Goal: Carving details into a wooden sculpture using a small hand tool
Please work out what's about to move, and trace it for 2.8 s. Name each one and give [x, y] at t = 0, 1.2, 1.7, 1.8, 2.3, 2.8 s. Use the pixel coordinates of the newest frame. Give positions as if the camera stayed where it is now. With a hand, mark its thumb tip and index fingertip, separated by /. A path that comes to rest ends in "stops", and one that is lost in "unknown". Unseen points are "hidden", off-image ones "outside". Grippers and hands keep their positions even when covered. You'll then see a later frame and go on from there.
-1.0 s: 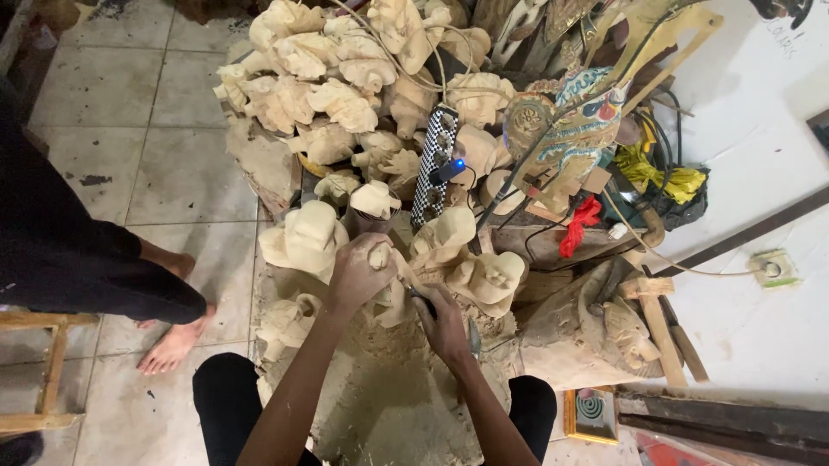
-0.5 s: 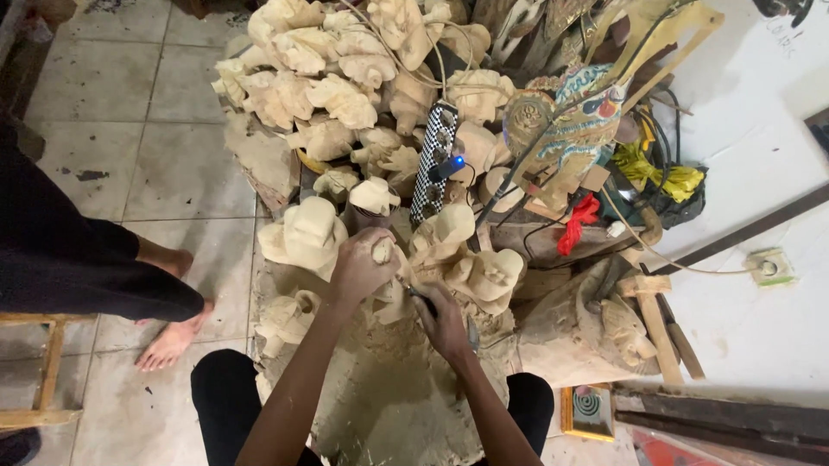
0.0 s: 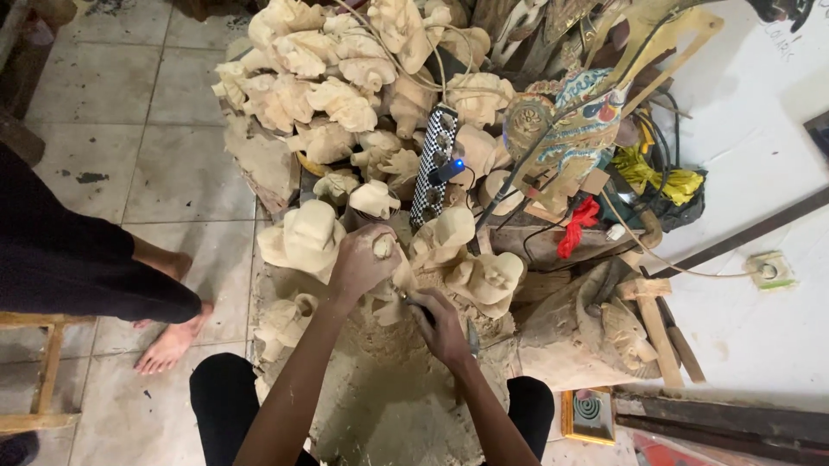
small pale wooden carving: [389, 274] [401, 273] [406, 272] [404, 272] [406, 270] [414, 269]
dark-handled carving knife: [420, 308] [429, 307] [431, 297] stops
left hand: [397, 248]/[395, 237] [418, 246]/[403, 247] [420, 257]/[413, 245] [419, 255]/[413, 246] [418, 251]/[410, 246] [428, 249]/[417, 252]
right hand: [412, 300]/[406, 298] [418, 304]/[418, 299] [427, 297]/[425, 289] stops

